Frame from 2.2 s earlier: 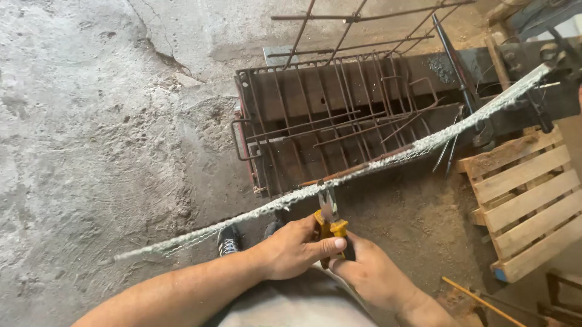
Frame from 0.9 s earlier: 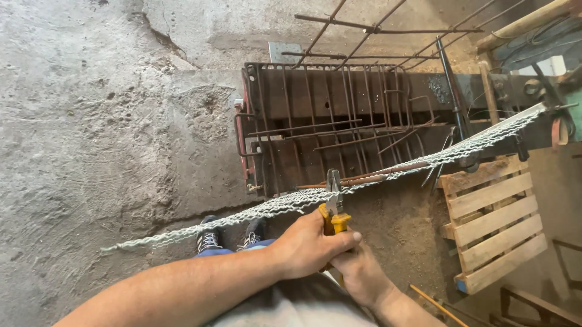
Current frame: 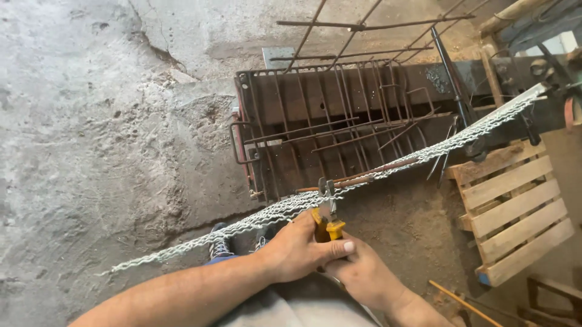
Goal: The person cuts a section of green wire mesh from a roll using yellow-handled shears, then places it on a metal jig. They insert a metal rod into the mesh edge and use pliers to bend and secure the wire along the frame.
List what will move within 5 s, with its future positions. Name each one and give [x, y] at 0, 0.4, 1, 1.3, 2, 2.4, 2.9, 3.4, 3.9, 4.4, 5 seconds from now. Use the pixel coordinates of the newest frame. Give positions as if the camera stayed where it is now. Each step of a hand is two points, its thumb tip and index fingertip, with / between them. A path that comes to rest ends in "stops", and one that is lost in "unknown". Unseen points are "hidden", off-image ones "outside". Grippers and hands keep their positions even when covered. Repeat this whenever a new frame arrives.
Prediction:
yellow-handled pliers: [329, 221] [343, 247] [343, 222] [341, 215] [340, 214] [337, 211] [344, 234] [339, 237] [321, 236] [310, 229] [302, 221]
left hand: [353, 244]/[336, 238] [358, 277]/[352, 258] [365, 251]/[361, 251] [362, 243]/[348, 239] [363, 239]/[349, 241] [356, 236]/[342, 235] [362, 261]/[351, 246] [360, 261]/[352, 255] [343, 248]/[329, 249] [328, 240]/[317, 241] [322, 235]/[310, 231]
right hand: [324, 260]/[312, 247] [344, 282]/[329, 263] [342, 265]/[337, 261] [334, 257]/[324, 246] [331, 255]/[332, 260] [333, 253]/[334, 252] [331, 262]/[328, 255] [342, 268]/[327, 256] [333, 266]/[313, 254] [315, 261]/[306, 257] [301, 255]/[295, 255]

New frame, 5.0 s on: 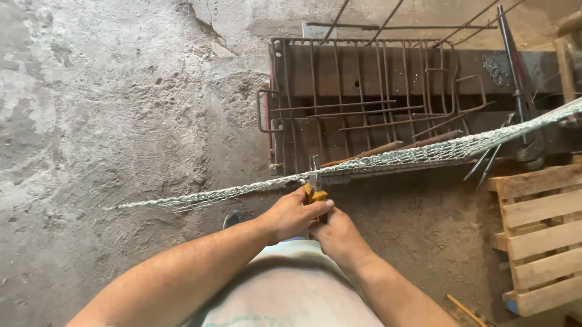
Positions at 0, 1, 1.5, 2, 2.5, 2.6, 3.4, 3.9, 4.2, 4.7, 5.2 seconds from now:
yellow-handled pliers: [316, 191] [314, 185] [314, 188] [316, 198] [309, 208] [308, 204] [308, 187] stops
left hand: [334, 206]/[323, 203] [328, 196]/[318, 204] [330, 208]/[322, 209] [335, 216]/[319, 206] [327, 225]/[310, 223] [329, 220]/[311, 220] [326, 200]/[313, 202] [323, 201]/[309, 207] [323, 199]/[311, 205] [328, 204]/[316, 209] [330, 210]/[316, 218]
right hand: [309, 225]/[304, 225] [305, 221]/[299, 215] [309, 222]/[305, 225] [310, 224]/[303, 219] [306, 243]/[300, 238] [306, 238]/[300, 232] [301, 220]/[299, 217] [301, 218]/[299, 217] [300, 213]/[294, 202] [299, 214]/[295, 218] [301, 216]/[296, 214]

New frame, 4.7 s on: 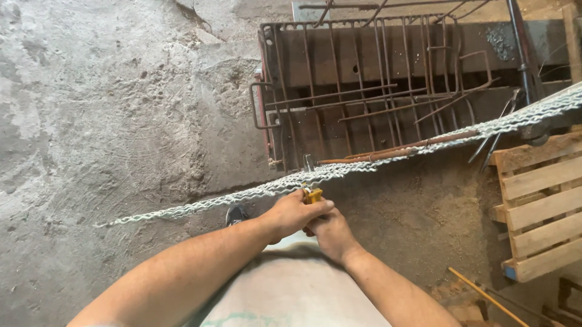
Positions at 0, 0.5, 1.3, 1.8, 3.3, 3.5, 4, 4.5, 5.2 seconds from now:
yellow-handled pliers: [312, 191] [311, 192] [308, 202] [306, 192] [304, 192] [304, 194] [305, 197] [302, 203] [300, 213]
small green wire mesh piece: [223, 200] [223, 200] [223, 200] [223, 200] [223, 200] [223, 200] [223, 200] [223, 200] [223, 123]
left hand: [335, 207]/[322, 211] [338, 213]/[322, 220] [331, 219]/[314, 219] [327, 204]/[312, 204] [329, 209]/[308, 213] [330, 211]/[314, 215] [301, 226]/[296, 205] [125, 210]/[78, 175] [158, 120]/[155, 115]
right hand: [305, 216]/[300, 219] [306, 218]/[301, 216] [310, 222]/[304, 219] [308, 217]/[300, 212] [300, 219]/[291, 210] [300, 219]/[291, 210] [299, 223]/[297, 216] [303, 232]/[295, 222] [297, 245]/[292, 233]

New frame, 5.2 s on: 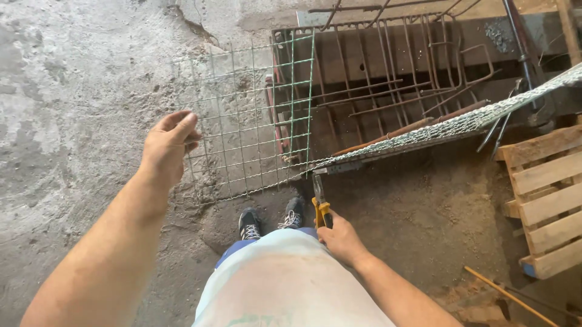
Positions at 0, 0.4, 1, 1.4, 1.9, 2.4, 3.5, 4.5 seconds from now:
yellow-handled pliers: [321, 203] [321, 193] [316, 191] [316, 188] [317, 186] [319, 191] [317, 183] [314, 189]
small green wire mesh piece: [250, 118] [257, 151] [257, 194] [261, 195] [260, 197] [238, 146] [253, 174] [262, 189]
left hand: [194, 115]/[189, 112] [189, 167]/[194, 167] [181, 222]/[207, 202] [180, 220]/[207, 203] [197, 211]/[212, 200] [173, 183]/[180, 171] [186, 193]/[193, 179] [185, 199]/[199, 186]
right hand: [320, 233]/[314, 223] [321, 220]/[317, 204] [312, 206]/[311, 205] [306, 196]/[309, 202] [307, 197]/[312, 203] [317, 211]/[312, 203] [316, 204]/[310, 200] [307, 199]/[306, 202]

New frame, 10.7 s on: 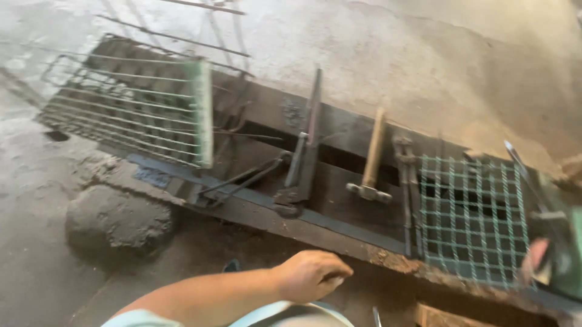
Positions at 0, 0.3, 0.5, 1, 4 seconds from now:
yellow-handled pliers: hidden [339, 256] [320, 218] [317, 201] hidden
large green wire mesh panel with metal edge strip: [127, 109] [127, 109] [127, 109] [127, 109] [86, 112]
left hand: [341, 279]/[352, 275] [234, 268]/[244, 263] [158, 256]/[172, 248] [108, 249]/[120, 241] outside

